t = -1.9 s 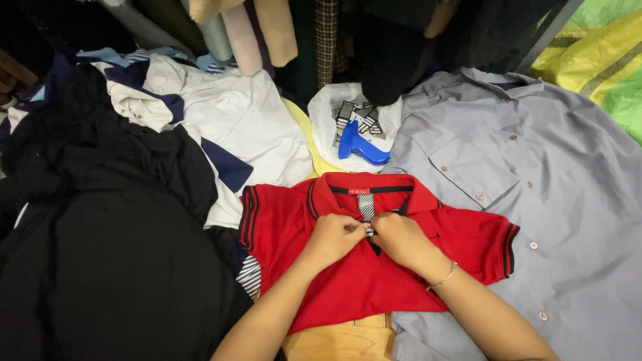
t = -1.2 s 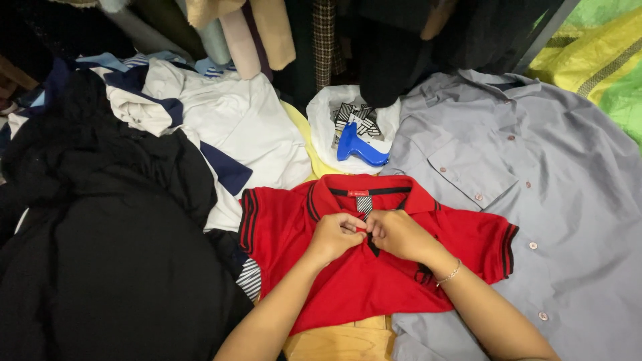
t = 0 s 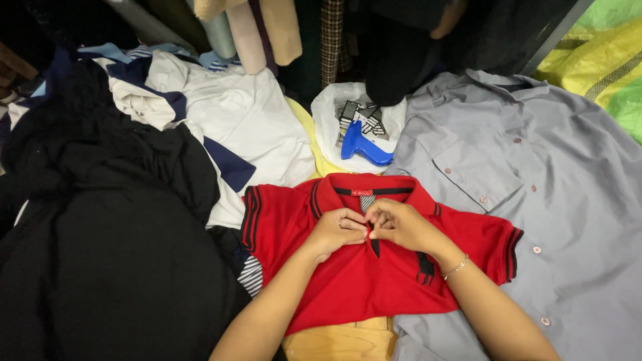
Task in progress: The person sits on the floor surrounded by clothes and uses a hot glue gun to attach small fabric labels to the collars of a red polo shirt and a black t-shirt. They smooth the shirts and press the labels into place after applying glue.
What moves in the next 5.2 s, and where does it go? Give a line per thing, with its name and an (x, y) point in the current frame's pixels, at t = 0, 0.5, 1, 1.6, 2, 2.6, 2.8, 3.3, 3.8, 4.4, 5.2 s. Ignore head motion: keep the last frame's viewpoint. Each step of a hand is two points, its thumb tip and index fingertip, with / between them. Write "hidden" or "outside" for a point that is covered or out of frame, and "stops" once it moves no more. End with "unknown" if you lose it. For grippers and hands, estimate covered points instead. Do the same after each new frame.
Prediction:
left hand: (363, 236)/(364, 220) (367, 237)/(365, 221) (366, 236)/(363, 223) (356, 220)/(360, 208) (354, 213)/(361, 205) (366, 227)/(365, 207) (368, 230)/(368, 211) (367, 225)/(366, 208) (369, 230)/(367, 204) (365, 234)/(369, 203) (365, 228)/(364, 202)
right hand: (372, 237)/(371, 221) (369, 238)/(376, 235) (382, 238)/(381, 240) (401, 222)/(398, 209) (386, 212)/(383, 206) (381, 219)/(382, 222) (379, 226)/(378, 220) (376, 223)/(375, 218) (373, 225)/(376, 222) (369, 232)/(372, 220) (375, 228)/(375, 220)

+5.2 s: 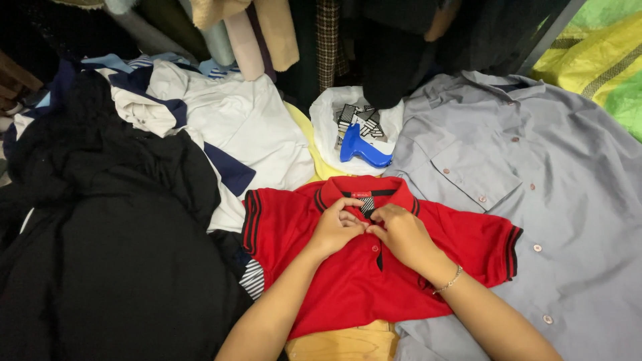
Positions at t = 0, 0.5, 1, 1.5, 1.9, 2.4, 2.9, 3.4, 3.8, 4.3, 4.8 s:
red polo shirt: (372, 286) (373, 285) (372, 284) (372, 285) (373, 283) (373, 284) (372, 284) (373, 287) (385, 289) (497, 264) (538, 241)
left hand: (364, 229)/(362, 204) (363, 229)/(362, 207) (364, 230)/(365, 207) (331, 198)/(344, 189) (331, 198)/(332, 193) (335, 206)/(321, 182) (333, 196)/(324, 186) (341, 230)/(336, 202) (370, 221)/(372, 195) (495, 202)/(484, 181) (532, 187)/(518, 161)
right hand: (374, 229)/(374, 221) (372, 226)/(374, 226) (376, 224)/(380, 224) (405, 205)/(396, 195) (407, 209)/(409, 192) (402, 204)/(412, 176) (404, 196)/(409, 189) (403, 238)/(399, 221) (420, 219)/(417, 202) (540, 204)/(540, 191) (610, 202)/(621, 187)

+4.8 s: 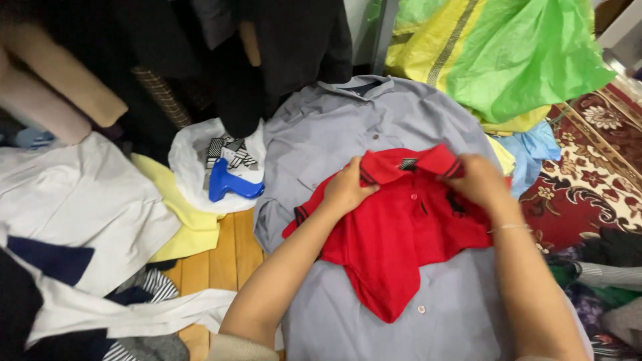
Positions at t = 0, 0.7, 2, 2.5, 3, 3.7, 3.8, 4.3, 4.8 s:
red polo shirt: (399, 236) (403, 234) (359, 162) (373, 159) (379, 155) (376, 153) (376, 150) (374, 151) (389, 162)
left hand: (377, 188)/(364, 165) (353, 175)/(349, 171) (322, 107)/(322, 96) (343, 111)/(333, 97) (342, 110)/(334, 96) (329, 111)/(336, 106) (333, 118)/(330, 123) (342, 184)/(334, 181) (337, 218)/(321, 160)
right hand: (447, 183)/(454, 167) (442, 162)/(444, 165) (368, 99)/(377, 86) (426, 82)/(423, 72) (445, 63)/(446, 61) (456, 128)/(457, 138) (457, 144)/(454, 153) (437, 167)/(436, 153) (477, 167)/(471, 163)

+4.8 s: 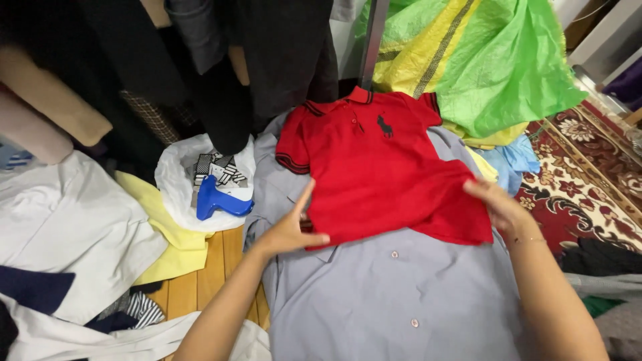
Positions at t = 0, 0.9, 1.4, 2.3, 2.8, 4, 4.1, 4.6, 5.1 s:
red polo shirt: (379, 180) (387, 215) (385, 219) (379, 222) (371, 220) (386, 214) stops
left hand: (328, 238)/(312, 179) (330, 295)/(339, 266) (322, 283)/(313, 234) (302, 162)/(294, 148) (266, 140)/(247, 134) (308, 143)/(315, 136) (307, 146)/(311, 142) (309, 150)/(312, 134) (320, 148)/(312, 131)
right hand: (464, 184)/(458, 180) (494, 247)/(482, 231) (491, 256)/(484, 247) (436, 146)/(437, 138) (419, 144)/(427, 128) (305, 201)/(304, 183) (317, 175)/(312, 171) (319, 175)/(324, 156) (320, 176)/(325, 155)

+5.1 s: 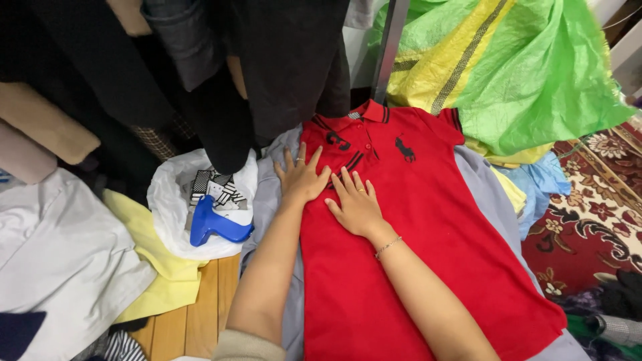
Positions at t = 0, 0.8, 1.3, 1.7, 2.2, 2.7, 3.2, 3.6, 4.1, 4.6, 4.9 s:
left hand: (328, 168)/(320, 149) (307, 253)/(304, 221) (279, 288)/(271, 255) (217, 291)/(208, 268) outside outside outside outside outside outside outside
right hand: (328, 201)/(333, 176) (309, 235)/(307, 216) (285, 272)/(272, 244) (215, 288)/(196, 266) (8, 348)/outside outside outside outside outside (126, 265)/(133, 256) outside

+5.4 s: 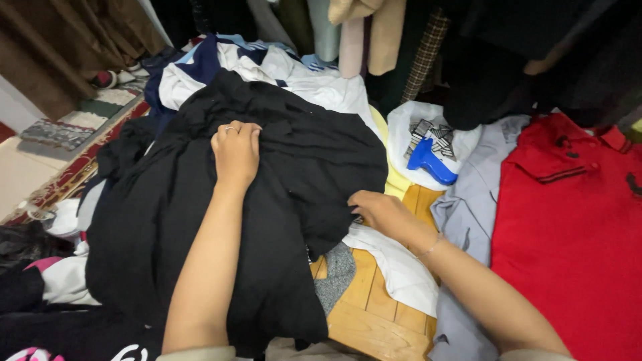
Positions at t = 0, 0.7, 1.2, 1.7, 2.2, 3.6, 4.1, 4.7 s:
black t-shirt: (226, 216) (275, 229) (307, 241) (300, 244) (321, 239) (373, 248) (406, 239) (412, 255)
left hand: (258, 132)/(253, 134) (343, 170)/(341, 169) (360, 163)/(355, 157) (317, 177)/(301, 169) (338, 142)/(325, 136) (351, 154)/(363, 132) (360, 129)/(363, 121) (362, 166)/(365, 183)
right hand: (353, 210)/(352, 208) (482, 188)/(473, 180) (484, 200)/(484, 179) (443, 233)/(452, 230) (516, 183)/(506, 185) (558, 227)/(554, 210) outside (618, 230)/(613, 227)

